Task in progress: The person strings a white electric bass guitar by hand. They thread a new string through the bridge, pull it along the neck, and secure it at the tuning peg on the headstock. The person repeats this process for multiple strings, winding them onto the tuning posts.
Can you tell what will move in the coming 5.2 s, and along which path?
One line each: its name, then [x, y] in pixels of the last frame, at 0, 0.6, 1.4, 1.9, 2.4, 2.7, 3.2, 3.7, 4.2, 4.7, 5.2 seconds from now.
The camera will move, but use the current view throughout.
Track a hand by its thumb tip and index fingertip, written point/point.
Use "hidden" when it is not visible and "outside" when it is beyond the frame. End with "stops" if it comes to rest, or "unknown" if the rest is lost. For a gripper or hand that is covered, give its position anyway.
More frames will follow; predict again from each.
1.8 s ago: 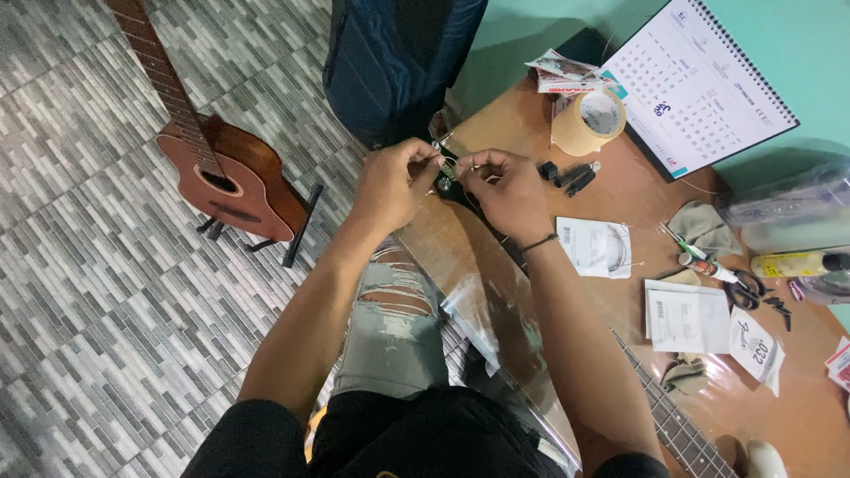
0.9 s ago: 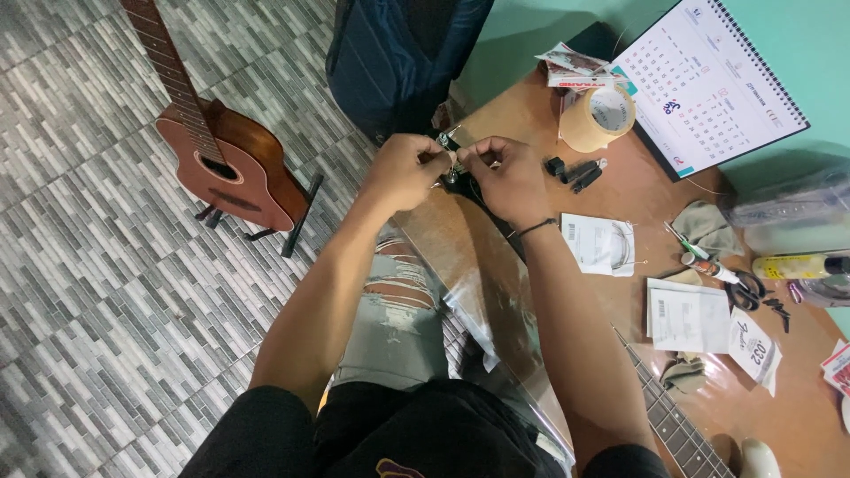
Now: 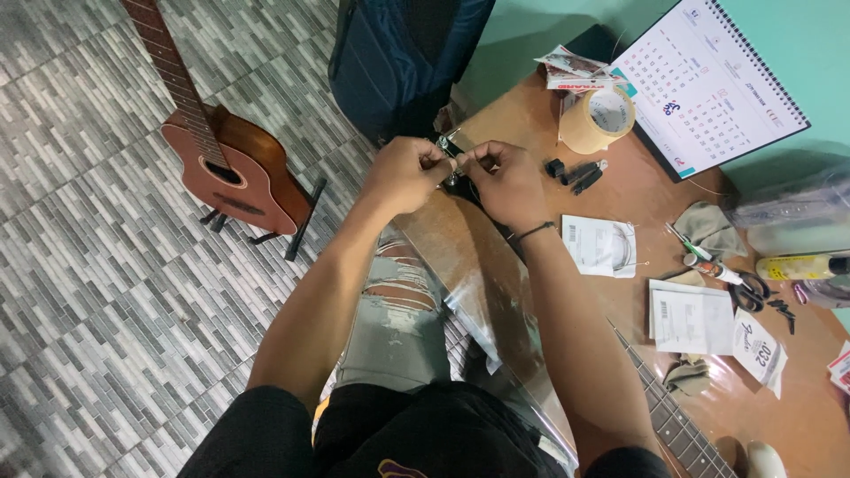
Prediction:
left hand: [453, 167]/[448, 168] [453, 167]/[450, 170] [453, 171]/[449, 175] [453, 167]/[451, 174] [455, 167]/[453, 171] [455, 166]/[452, 170] [451, 172]/[451, 178] [454, 171]/[448, 171] [432, 164]/[442, 167] [451, 164]/[450, 169] [448, 166]/[446, 165]

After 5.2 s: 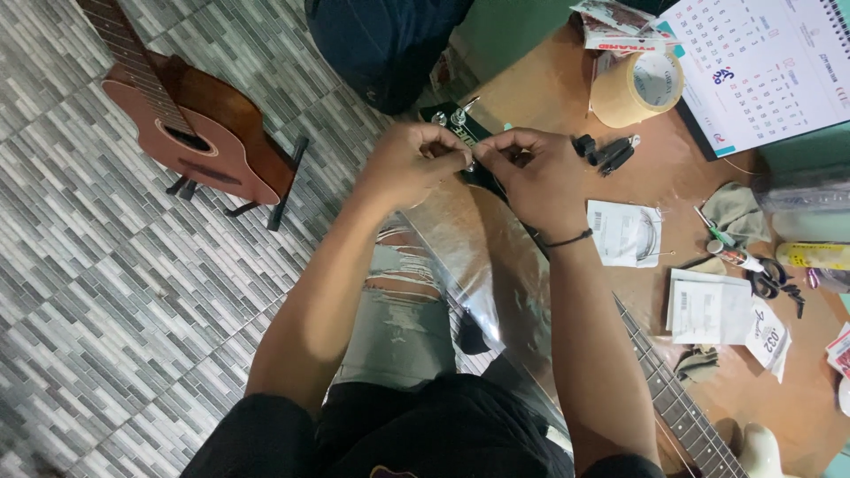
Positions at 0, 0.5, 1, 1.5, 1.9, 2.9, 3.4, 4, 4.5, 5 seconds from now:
silver bass string: [497, 185] [489, 183] [483, 166] [483, 163] [480, 160] [482, 162] [485, 166] [493, 174] [515, 200] [519, 202]
left hand: [471, 155]/[466, 151] [469, 161]/[463, 162] [467, 167]/[466, 169] [471, 161]/[465, 165] [462, 160]/[469, 150] [470, 160]/[474, 147] [473, 166]/[477, 152] stops
right hand: [486, 147]/[482, 150] [473, 149]/[469, 149] [488, 163]/[486, 150] [488, 157]/[496, 153] [486, 158]/[492, 152] [493, 158]/[488, 152] [491, 174]/[492, 171] [498, 193]/[501, 187] [527, 229]/[530, 221] [532, 235]/[535, 216]

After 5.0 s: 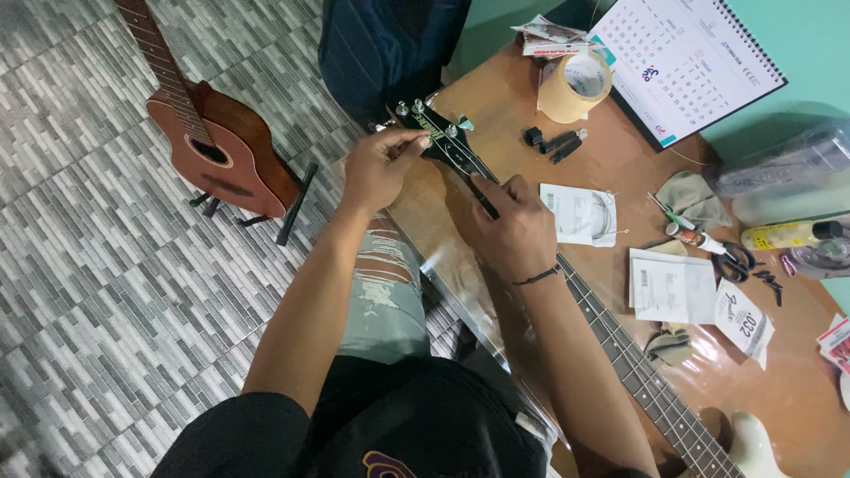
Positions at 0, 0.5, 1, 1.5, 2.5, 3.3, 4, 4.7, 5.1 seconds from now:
silver bass string: [462, 169] [462, 174] [608, 350] [620, 367] [673, 429] [701, 476] [702, 476] [697, 470] [699, 469]
left hand: [425, 139]/[429, 130] [424, 139]/[429, 130] [424, 139]/[430, 131] [468, 184]/[473, 173] [662, 422]/[666, 416] outside outside stops
right hand: [477, 198]/[478, 181] [475, 200]/[473, 188] [484, 209]/[483, 205] [491, 215]/[490, 208] [681, 445]/[680, 438] outside outside outside outside

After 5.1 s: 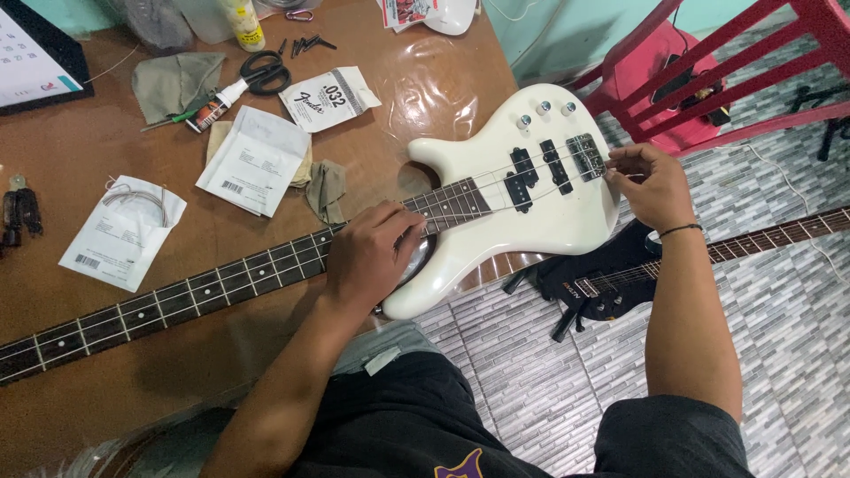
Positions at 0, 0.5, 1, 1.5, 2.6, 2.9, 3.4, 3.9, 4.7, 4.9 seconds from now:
silver bass string: [430, 219] [428, 218] [373, 233] [100, 330] outside outside outside outside outside outside
left hand: [421, 225]/[420, 219] [420, 224]/[419, 219] [349, 244]/[347, 241] [51, 340]/[46, 344] outside outside outside outside outside outside
right hand: [610, 177]/[609, 157] [515, 212]/[503, 186] [416, 230]/[407, 221] [142, 326]/[143, 318] outside outside outside outside outside outside

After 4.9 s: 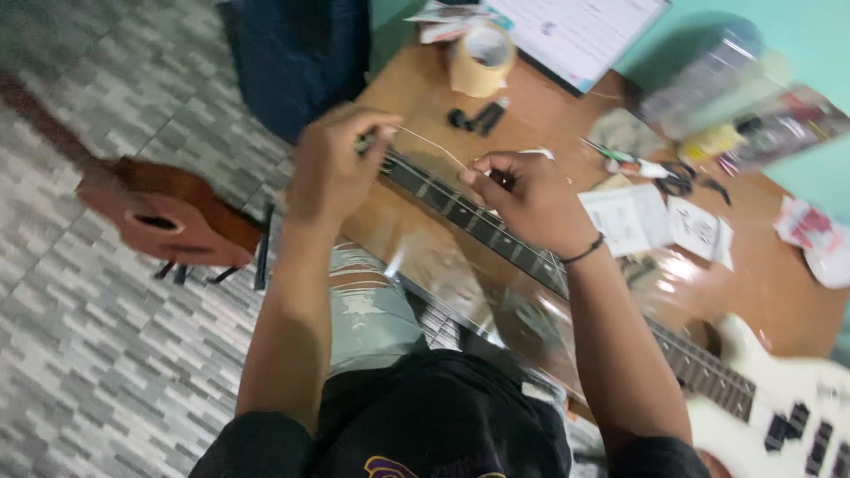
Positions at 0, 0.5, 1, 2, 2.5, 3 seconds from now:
silver bass string: [445, 151] [706, 292] [684, 424] [815, 431] outside outside
left hand: [385, 130]/[401, 125] [728, 307]/[712, 273] outside/[805, 310] outside outside outside
right hand: [477, 181]/[470, 189] [702, 311]/[698, 309] outside outside outside outside

